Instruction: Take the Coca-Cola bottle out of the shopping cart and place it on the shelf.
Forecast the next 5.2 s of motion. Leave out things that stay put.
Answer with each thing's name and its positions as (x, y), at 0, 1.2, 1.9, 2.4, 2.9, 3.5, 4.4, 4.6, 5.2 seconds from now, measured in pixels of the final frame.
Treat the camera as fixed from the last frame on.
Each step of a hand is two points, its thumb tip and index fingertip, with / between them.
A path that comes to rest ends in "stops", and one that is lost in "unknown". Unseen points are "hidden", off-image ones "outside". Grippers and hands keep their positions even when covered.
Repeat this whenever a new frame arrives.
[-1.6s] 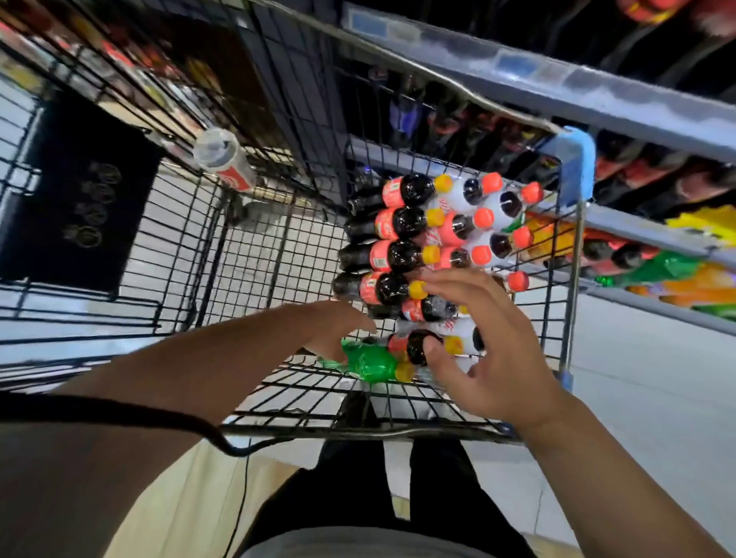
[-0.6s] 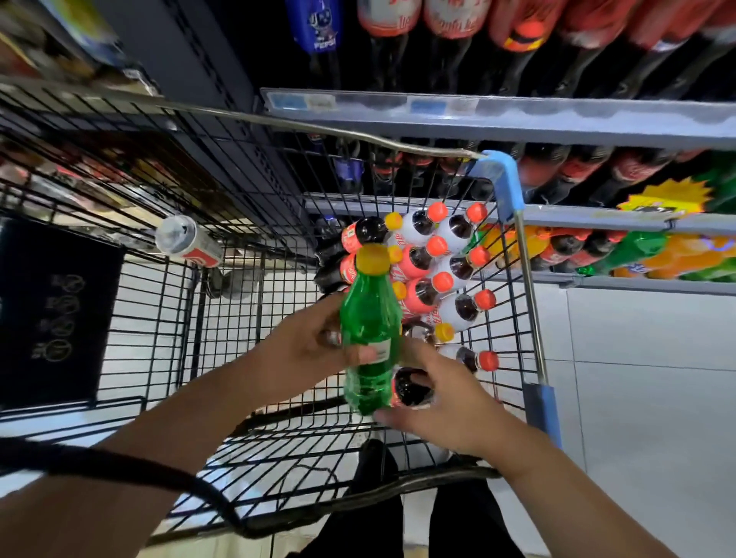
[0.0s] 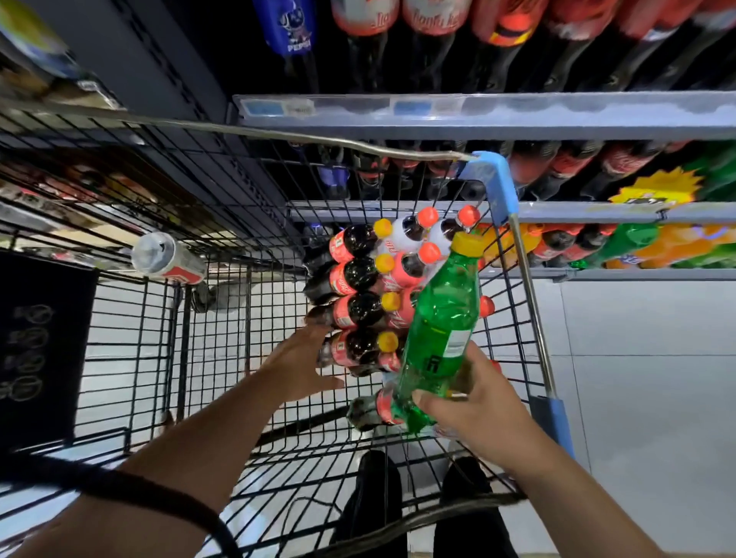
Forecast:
green Sprite bottle with yellow cap: (439, 334) (687, 279) hidden hidden hidden hidden hidden hidden hidden
Coca-Cola bottle with yellow cap: (350, 347) (431, 291) hidden hidden hidden hidden hidden hidden hidden
left hand: (345, 384)/(338, 326) (471, 354)/(437, 272) unknown
right hand: (415, 400)/(422, 352) (587, 401)/(617, 283) unknown

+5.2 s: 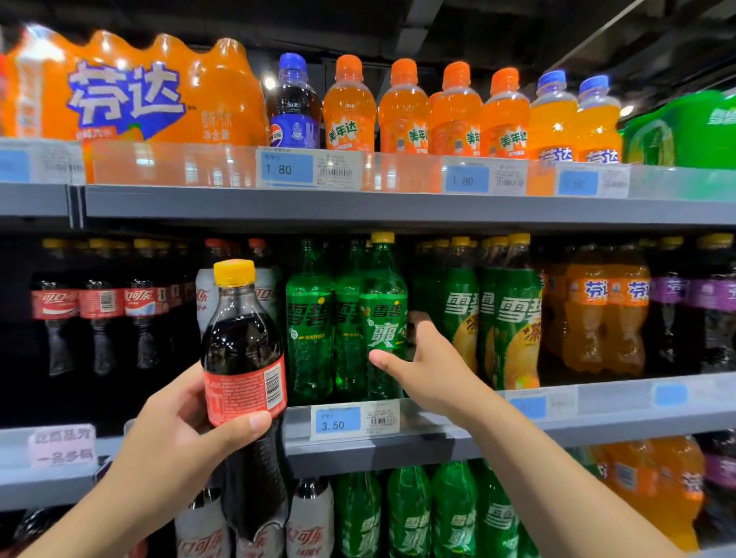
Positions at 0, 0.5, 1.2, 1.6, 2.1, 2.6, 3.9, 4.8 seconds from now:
green Sprite bottle with yellow cap: (383, 318) (405, 316) (399, 311) (396, 309) (393, 303) (393, 303) hidden hidden
Coca-Cola bottle with yellow cap: (246, 400) (249, 397) (248, 392) (248, 392) (253, 397) (259, 359) outside (10, 328)
left hand: (263, 434)/(260, 375) (260, 429)/(260, 373) (256, 421)/(259, 367) (255, 425)/(254, 368) (282, 430)/(269, 382) (274, 370)/(276, 335) outside outside
right hand: (375, 347)/(408, 337) (402, 344)/(433, 313) (408, 356)/(400, 327) (395, 355)/(387, 328) (392, 342)/(379, 333) (260, 413)/(263, 346) outside outside/(23, 329)

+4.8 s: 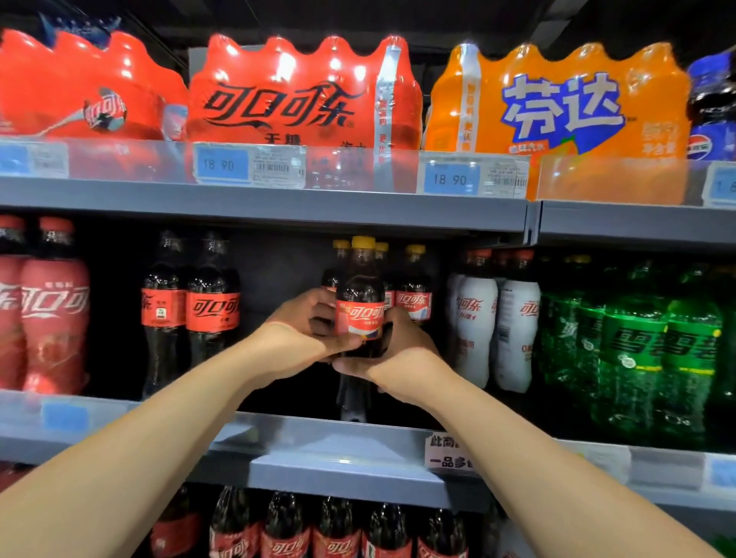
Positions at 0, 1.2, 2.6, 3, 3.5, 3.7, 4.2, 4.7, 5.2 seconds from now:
Coca-Cola bottle with yellow cap: (360, 324) (339, 311) (339, 311) hidden hidden hidden hidden hidden hidden
left hand: (358, 345)/(344, 307) (334, 338)/(312, 310) outside unknown
right hand: (334, 367)/(362, 326) (437, 365)/(441, 351) outside/(335, 543) unknown

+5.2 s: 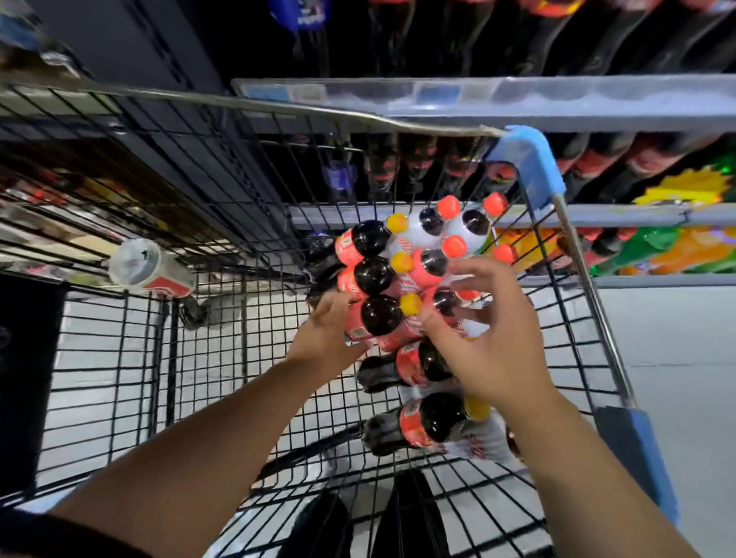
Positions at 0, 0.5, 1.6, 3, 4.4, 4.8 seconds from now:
Coca-Cola bottle with yellow cap: (368, 318) (364, 312) (437, 288) hidden hidden hidden
left hand: (371, 343)/(356, 298) (383, 339)/(356, 308) (364, 304)/(350, 267) unknown
right hand: (420, 310)/(448, 268) (410, 332)/(432, 318) (409, 333)/(440, 300) unknown

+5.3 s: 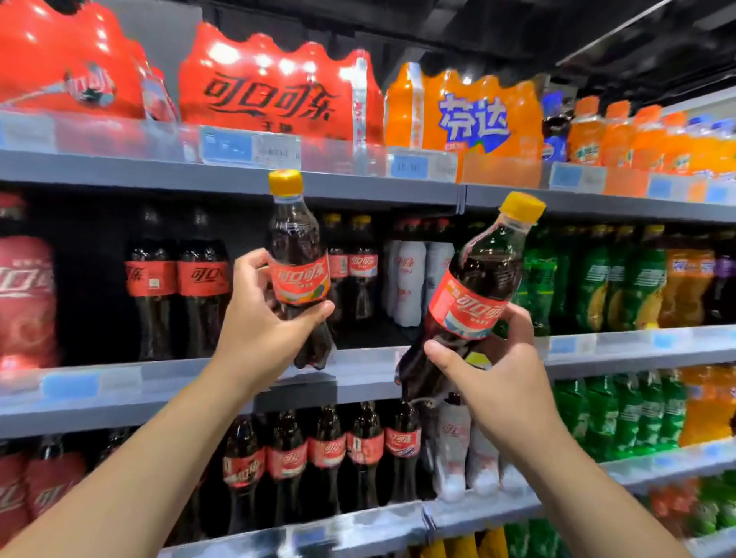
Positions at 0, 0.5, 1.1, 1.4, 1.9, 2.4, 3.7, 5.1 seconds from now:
Coca-Cola bottle with yellow cap: (465, 306) (423, 270) (365, 282) (351, 274) (345, 272) stops
Coca-Cola bottle with yellow cap: (300, 276) (306, 284) (302, 283) (305, 282) (305, 281) (308, 281) (388, 280) (374, 270)
left hand: (327, 308)/(286, 256) (331, 315)/(299, 268) (327, 299)/(292, 272) (329, 300)/(298, 269) (328, 300)/(292, 283) (316, 300)/(290, 291) (327, 329)/(327, 307) (315, 328)/(322, 309)
right hand: (427, 348)/(473, 312) (396, 309)/(423, 277) (355, 306)/(375, 282) (342, 301)/(363, 272) (340, 308)/(359, 295) (326, 290)/(335, 282) (372, 312)/(382, 290) (362, 297)/(353, 285)

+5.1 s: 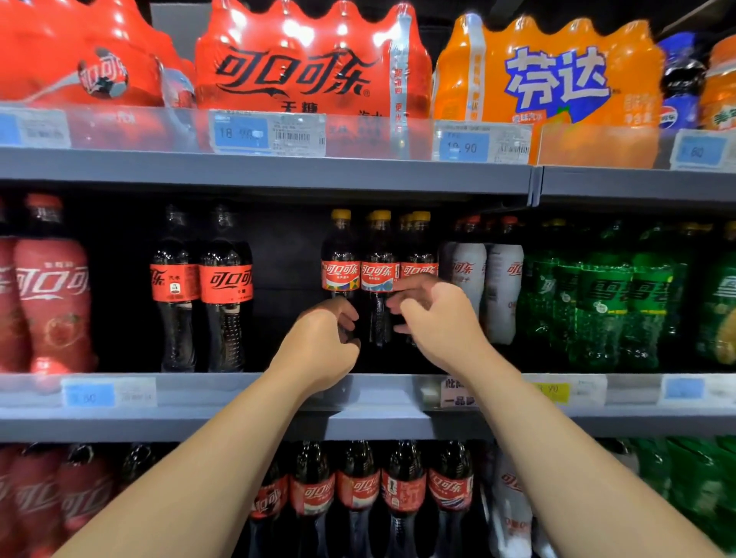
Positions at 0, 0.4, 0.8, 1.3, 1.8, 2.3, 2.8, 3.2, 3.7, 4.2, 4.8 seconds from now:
left hand: (348, 343)/(356, 322) (352, 328)/(347, 316) (350, 324)/(343, 313) outside/(137, 544) unknown
right hand: (403, 311)/(391, 296) (391, 335)/(378, 312) (373, 328)/(375, 305) (345, 496)/(340, 424) unknown

